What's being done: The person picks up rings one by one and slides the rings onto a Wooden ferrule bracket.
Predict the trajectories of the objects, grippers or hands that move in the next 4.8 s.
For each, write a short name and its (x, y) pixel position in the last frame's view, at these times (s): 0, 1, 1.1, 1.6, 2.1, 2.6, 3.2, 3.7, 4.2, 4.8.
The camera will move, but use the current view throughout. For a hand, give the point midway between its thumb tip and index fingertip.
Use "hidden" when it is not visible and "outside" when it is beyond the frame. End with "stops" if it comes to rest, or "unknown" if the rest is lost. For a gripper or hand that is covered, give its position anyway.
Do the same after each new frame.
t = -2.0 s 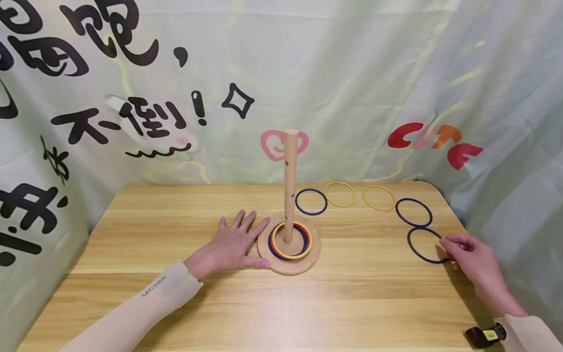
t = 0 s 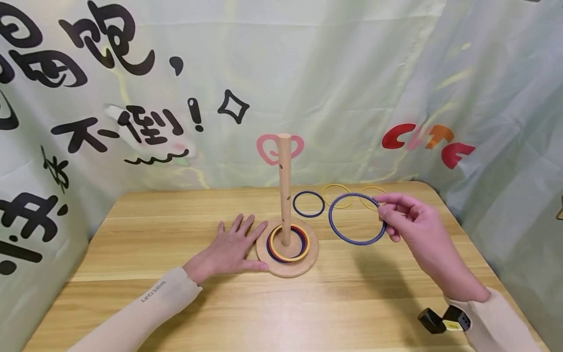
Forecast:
blue plastic ring: (358, 219) (308, 150) (301, 151) (291, 184) (291, 211) (289, 233) (289, 240) stops
right hand: (380, 207) (341, 138) (334, 139) (317, 176) (313, 207) (312, 228) (310, 235) (325, 230) (383, 210) (433, 207)

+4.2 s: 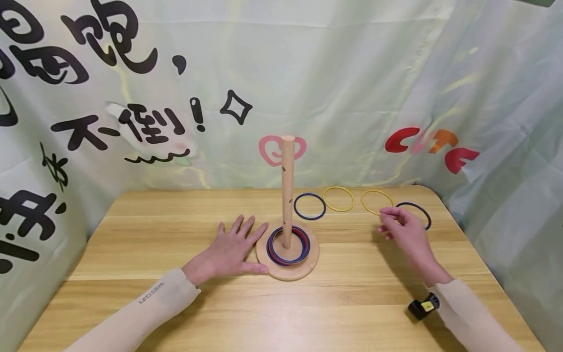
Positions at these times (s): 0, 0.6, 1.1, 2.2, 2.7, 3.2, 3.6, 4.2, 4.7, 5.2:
blue plastic ring: (413, 216) (413, 217) (413, 217) (386, 232) (367, 217) (344, 188) (319, 153) (292, 179) (290, 213) (289, 237)
right hand: (385, 214) (435, 212) (435, 225) (408, 224) (389, 209) (370, 177) (353, 143) (319, 173) (314, 209) (312, 231)

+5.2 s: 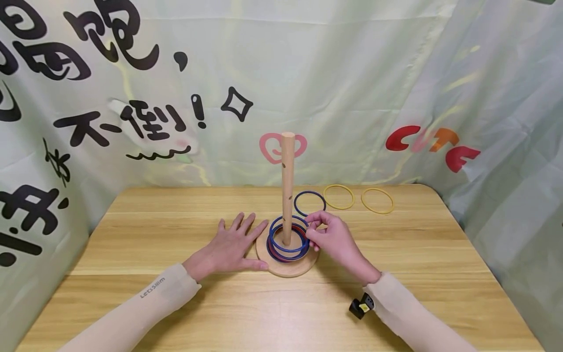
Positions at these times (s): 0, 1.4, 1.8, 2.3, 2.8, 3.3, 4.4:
yellow plastic ring: (377, 200) (377, 200) (377, 200) (377, 200) (380, 204) (381, 208) (346, 211)
right hand: (312, 229) (333, 226) (365, 209) (377, 207) (379, 214) (385, 208) (369, 201)

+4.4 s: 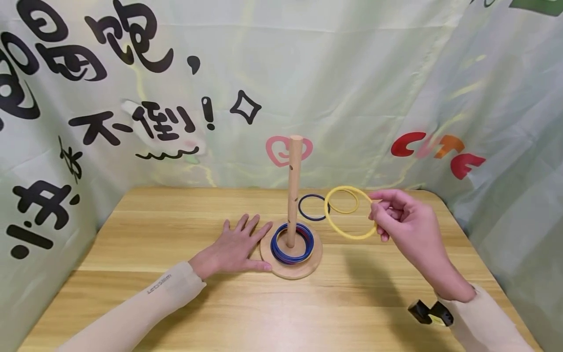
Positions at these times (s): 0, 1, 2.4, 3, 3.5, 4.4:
yellow plastic ring: (352, 212) (304, 154) (294, 237) stops
right hand: (374, 204) (335, 150) (317, 232) (316, 235) (337, 224) (350, 215)

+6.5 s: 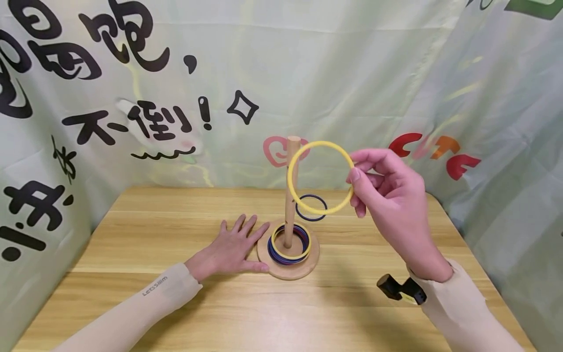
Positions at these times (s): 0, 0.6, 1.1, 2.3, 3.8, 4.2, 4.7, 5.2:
yellow plastic ring: (322, 178) (304, 158) (292, 196) (291, 237) stops
blue plastic ring: (311, 207) (311, 207) (311, 207) (311, 207) (311, 208) (328, 212) (336, 216) (335, 232)
right hand: (355, 169) (333, 152) (317, 191) (315, 233) (322, 220) (331, 227) (338, 224) (350, 221)

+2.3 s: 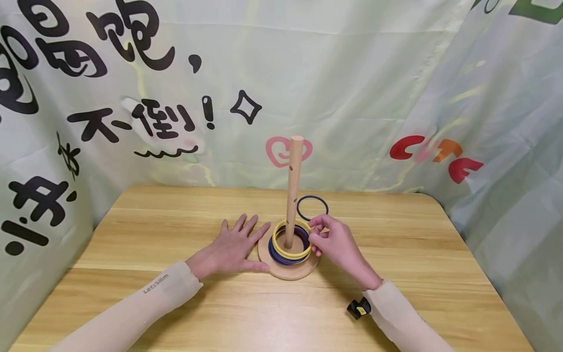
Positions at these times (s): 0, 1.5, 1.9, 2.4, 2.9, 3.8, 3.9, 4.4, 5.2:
blue plastic ring: (312, 208) (312, 209) (329, 213) (338, 217) (336, 233) (326, 206) (323, 197) (307, 156) (292, 209)
right hand: (316, 233) (323, 221) (332, 228) (339, 225) (351, 222) (348, 197) (347, 188) (336, 150) (316, 203)

